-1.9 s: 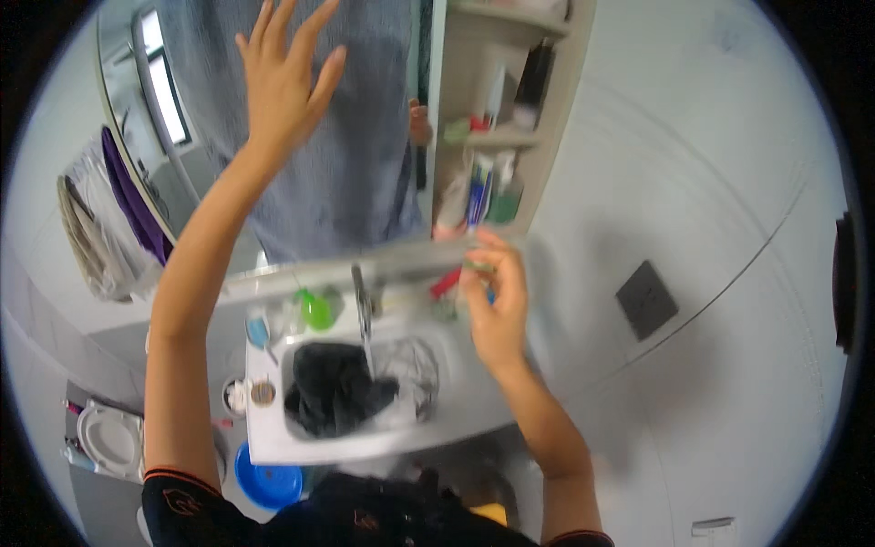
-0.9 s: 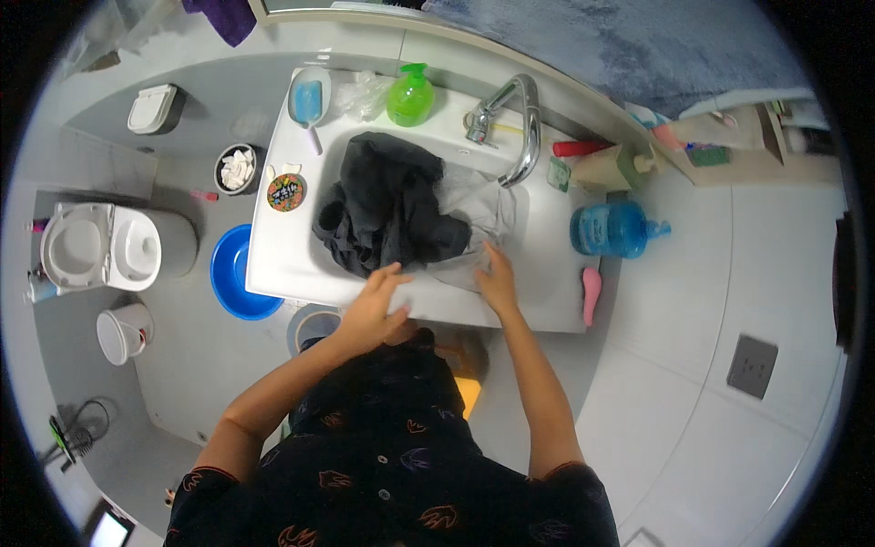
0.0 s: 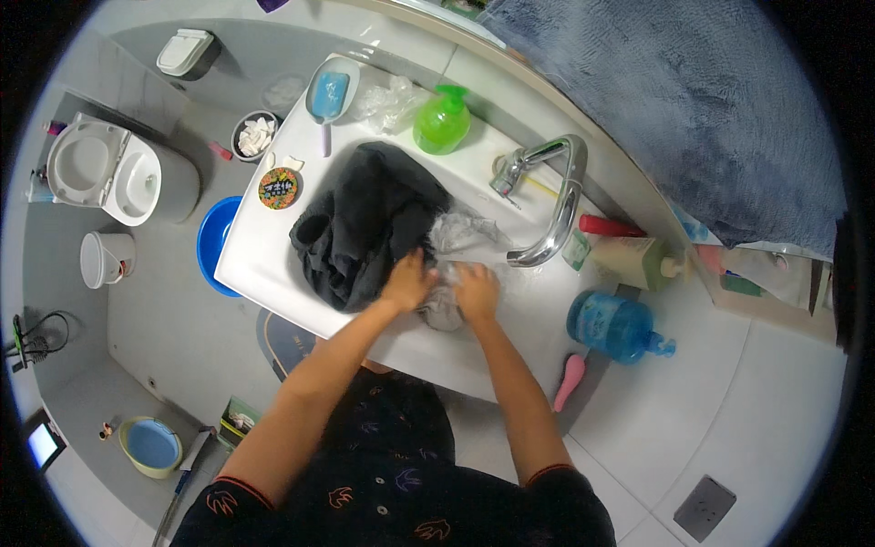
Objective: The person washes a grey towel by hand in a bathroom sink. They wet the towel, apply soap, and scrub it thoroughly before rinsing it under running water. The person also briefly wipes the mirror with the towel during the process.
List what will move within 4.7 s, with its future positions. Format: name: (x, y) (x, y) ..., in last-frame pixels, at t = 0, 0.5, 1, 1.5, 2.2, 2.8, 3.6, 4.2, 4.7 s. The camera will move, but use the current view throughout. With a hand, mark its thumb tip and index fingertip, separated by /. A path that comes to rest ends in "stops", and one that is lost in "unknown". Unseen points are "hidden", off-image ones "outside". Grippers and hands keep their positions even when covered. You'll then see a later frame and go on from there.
light grey towel: (454, 263) (466, 290) (452, 264) (457, 271) (457, 271) (457, 271) (457, 271) (457, 271) (449, 259)
left hand: (434, 276)/(418, 248) (433, 264)/(442, 265) (429, 317)/(428, 302) (425, 313)/(414, 287) (492, 333)/(499, 329) (635, 318)/(645, 331) (628, 319)/(640, 329) (527, 316)/(542, 323) (434, 280)/(449, 276)
right hand: (454, 283)/(460, 267) (506, 268)/(483, 255) (519, 221)/(514, 222) (525, 208)/(524, 209) (540, 294)/(541, 280) (667, 306)/(646, 305) (661, 305)/(646, 305) (674, 335)/(675, 321) (461, 280)/(472, 264)

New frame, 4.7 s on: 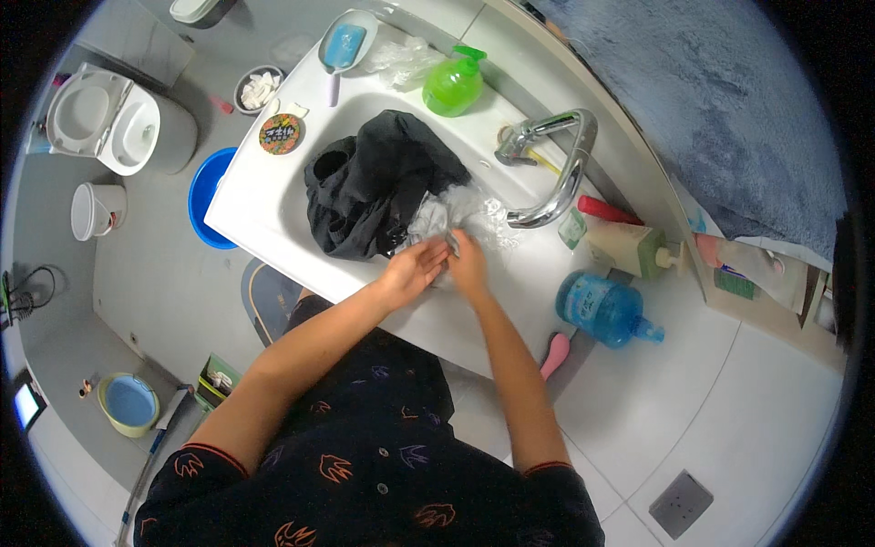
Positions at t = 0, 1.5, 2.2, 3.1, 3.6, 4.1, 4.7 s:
light grey towel: (444, 223) (482, 272) (477, 261) (441, 233) (460, 223) (456, 249) (442, 235)
left hand: (428, 241)/(443, 239) (470, 254)/(471, 254) (434, 249)/(421, 248) (438, 196)/(450, 207) (453, 243)/(461, 247) (439, 224)/(440, 220) (449, 209)/(460, 213)
right hand: (455, 246)/(466, 231) (535, 265)/(532, 256) (541, 262)/(553, 242) (399, 260)/(418, 244) (452, 221)/(469, 221) (496, 229)/(497, 231) (425, 238)/(440, 230)

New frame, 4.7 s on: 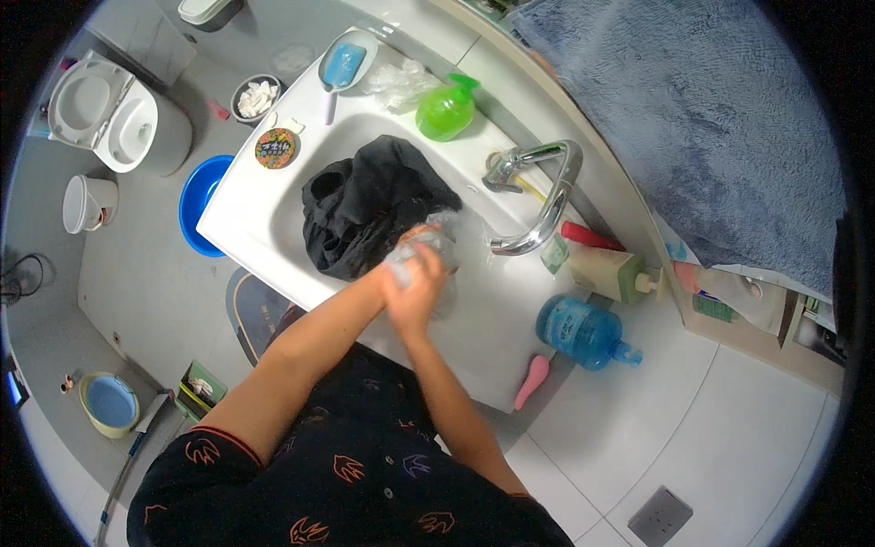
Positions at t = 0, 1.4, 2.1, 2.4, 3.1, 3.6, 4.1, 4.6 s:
light grey towel: (427, 257) (436, 247) (437, 276) (434, 271) (436, 276) (445, 249) (436, 254) (455, 258)
left hand: (434, 231)/(445, 235) (446, 244)/(449, 244) (421, 299)/(420, 283) (416, 314)/(422, 299) (428, 298)/(430, 277) (433, 223)/(448, 212) (459, 205)/(474, 224) (470, 233)/(477, 239)
right hand: (410, 259)/(425, 252) (451, 246)/(464, 238) (455, 304)/(465, 303) (442, 310)/(454, 302) (445, 303)/(457, 295) (462, 260)/(481, 241) (413, 258)/(430, 244) (493, 231)/(507, 224)

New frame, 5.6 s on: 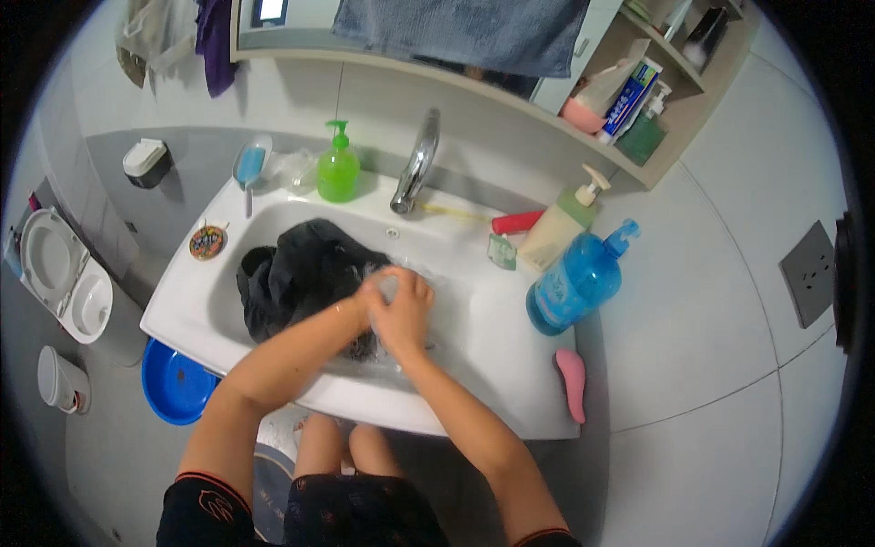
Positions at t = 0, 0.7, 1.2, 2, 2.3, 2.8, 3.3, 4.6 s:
light grey towel: (396, 298) (401, 325) (399, 287) (414, 320) (406, 322) (408, 312) (415, 326) (426, 326)
left hand: (403, 268)/(420, 276) (394, 270)/(384, 256) (387, 254)/(412, 265) (397, 272)/(401, 271) (385, 257)/(384, 256) (405, 272)/(422, 281) (409, 271)/(417, 280) (418, 280)/(430, 290)
right hand: (384, 289)/(399, 279) (419, 306)/(426, 295) (362, 292)/(371, 278) (433, 281)/(446, 283) (427, 294)/(439, 283) (397, 270)/(406, 256) (442, 265)/(448, 266) (451, 265)/(465, 265)

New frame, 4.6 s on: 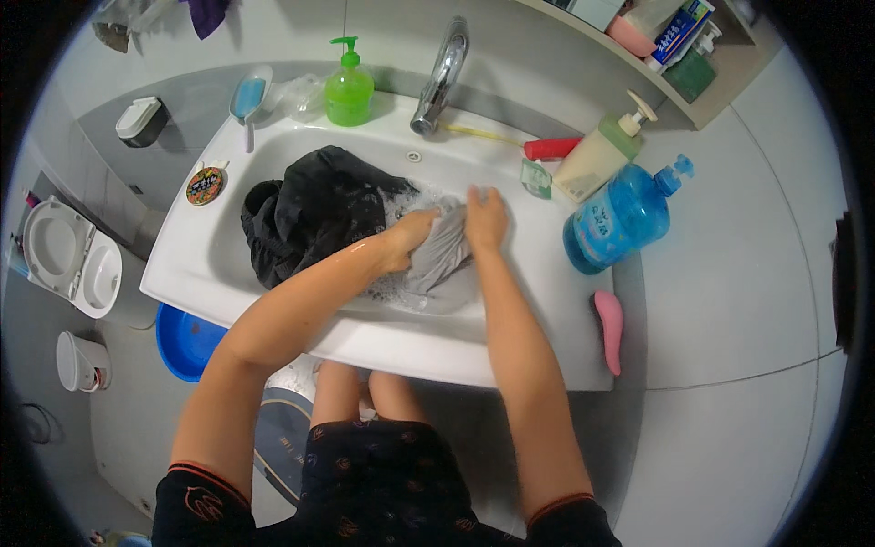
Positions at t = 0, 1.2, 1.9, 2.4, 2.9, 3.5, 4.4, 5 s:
light grey towel: (440, 256) (402, 226) (410, 256) (408, 209) (429, 224) (416, 224) (449, 204) (423, 236)
left hand: (429, 205)/(444, 215) (400, 189)/(419, 192) (410, 196)/(395, 178) (404, 177)/(426, 182) (406, 163)/(435, 166) (389, 153)/(419, 167) (397, 189)/(397, 168) (410, 213)/(407, 196)
right hand: (466, 188)/(482, 188) (351, 221)/(365, 205) (445, 235)/(458, 224) (374, 225)/(383, 209) (457, 238)/(459, 228) (466, 202)/(464, 185) (553, 162)/(572, 128) (468, 243)/(472, 224)

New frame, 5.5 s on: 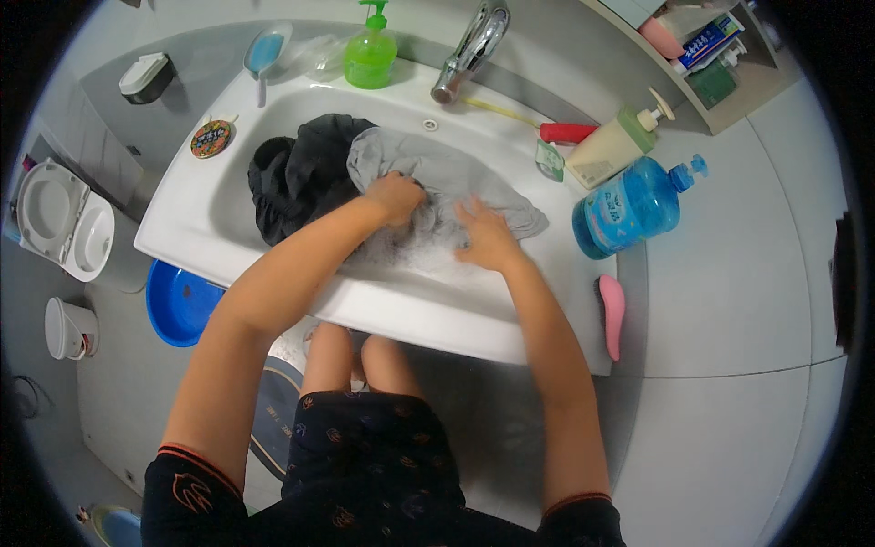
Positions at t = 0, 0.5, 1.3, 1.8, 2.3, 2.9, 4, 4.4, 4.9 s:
light grey towel: (440, 189) (467, 193) (452, 225) (466, 236) (462, 217) (445, 223) (486, 261) (486, 261) (463, 240)
left hand: (406, 224)/(420, 197) (433, 148)/(412, 137) (430, 168)/(418, 172) (420, 228)/(435, 206) (414, 152)/(414, 164) (422, 203)/(413, 181) (659, 130)/(675, 140) (616, 120)/(628, 133) (457, 176)/(465, 176)
right hand: (463, 252)/(464, 203) (547, 172)/(538, 157) (486, 216)/(496, 182) (495, 197)/(490, 191) (538, 185)/(525, 179) (475, 224)/(483, 205) (657, 127)/(651, 134) (691, 126)/(692, 123) (477, 211)/(491, 208)

